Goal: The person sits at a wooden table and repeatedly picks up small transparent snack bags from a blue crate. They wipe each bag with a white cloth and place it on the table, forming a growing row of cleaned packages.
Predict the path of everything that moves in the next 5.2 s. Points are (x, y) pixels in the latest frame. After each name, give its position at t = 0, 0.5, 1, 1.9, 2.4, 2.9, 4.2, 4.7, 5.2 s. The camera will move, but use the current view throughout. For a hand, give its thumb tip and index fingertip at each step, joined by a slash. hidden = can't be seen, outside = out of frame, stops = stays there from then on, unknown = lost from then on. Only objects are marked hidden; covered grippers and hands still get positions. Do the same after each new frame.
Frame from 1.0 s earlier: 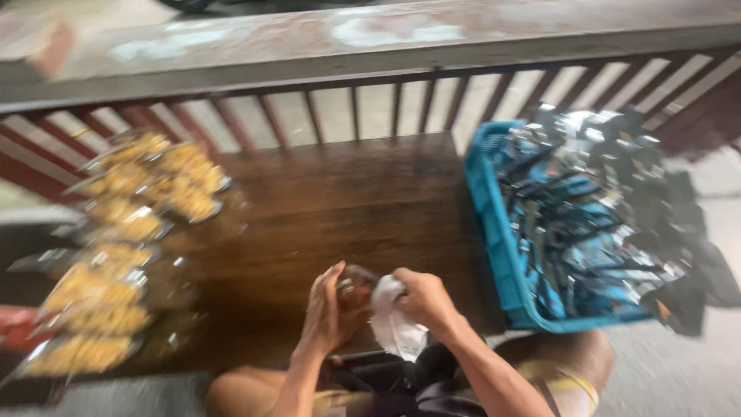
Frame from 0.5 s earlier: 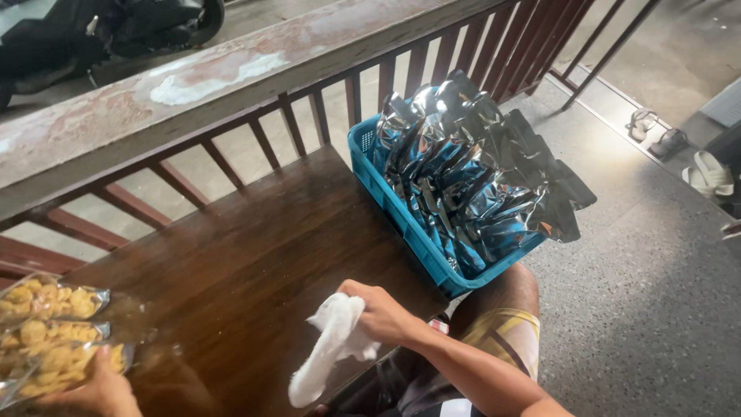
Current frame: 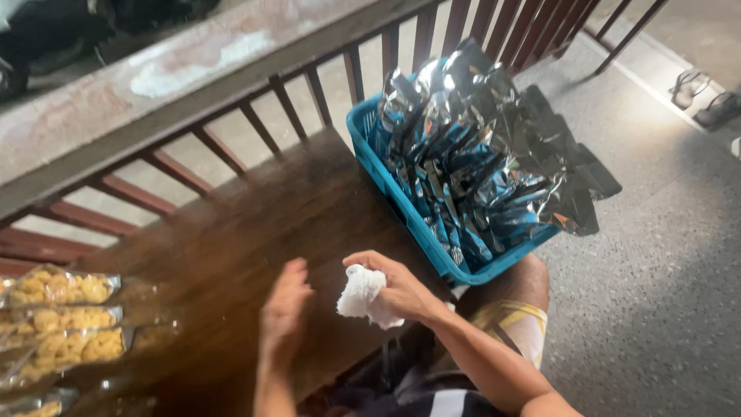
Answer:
white cloth: (365, 295) (419, 270) (430, 324) (476, 267) (547, 305) (503, 254) (325, 304) (358, 339) (362, 291)
clear snack bag with foil back: (438, 118) (438, 118) (438, 118) (438, 118) (416, 114) (422, 143) (293, 307) (312, 312) (293, 312)
left hand: (302, 297)/(298, 277) (377, 251)/(379, 258) (434, 288)/(425, 280) (436, 170)/(435, 189) (427, 122)/(440, 110) (427, 136)/(413, 129) (287, 312)/(289, 312) (259, 354)/(237, 295) (297, 305)/(264, 301)
right hand: (359, 287)/(350, 270) (467, 240)/(464, 227) (424, 312)/(418, 285) (443, 286)/(440, 295) (527, 274)/(517, 271) (496, 228)/(496, 211) (305, 316)/(303, 272) (346, 347)/(325, 324) (340, 300)/(339, 289)

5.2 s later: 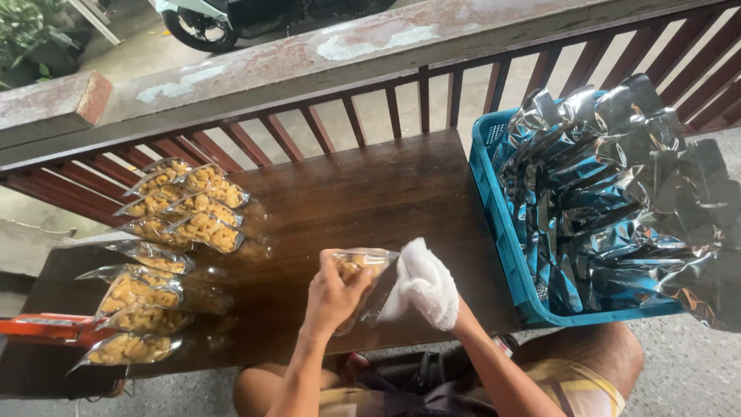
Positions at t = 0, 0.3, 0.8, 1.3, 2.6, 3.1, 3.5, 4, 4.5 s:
white cloth: (424, 285) (406, 292) (411, 301) (407, 304) (407, 313) (406, 315) (406, 317) (405, 316) (404, 310)
clear snack bag with foil back: (361, 276) (365, 291) (380, 282) (380, 281) (381, 293) (380, 294) (382, 296) (357, 304) (353, 303)
left hand: (366, 271)/(342, 257) (377, 292)/(356, 271) (382, 288)/(372, 271) (386, 272)/(385, 277) (380, 279)/(380, 284) (375, 281)/(378, 283) (378, 281)/(379, 283) (381, 291)/(384, 279) (371, 290)/(367, 287)
right hand: (403, 284)/(404, 275) (394, 291)/(386, 280) (405, 303)/(398, 279) (402, 306)/(399, 289) (401, 308)/(398, 291) (401, 312)/(398, 291) (400, 311)/(397, 294) (400, 290)/(397, 281) (406, 296)/(389, 278)

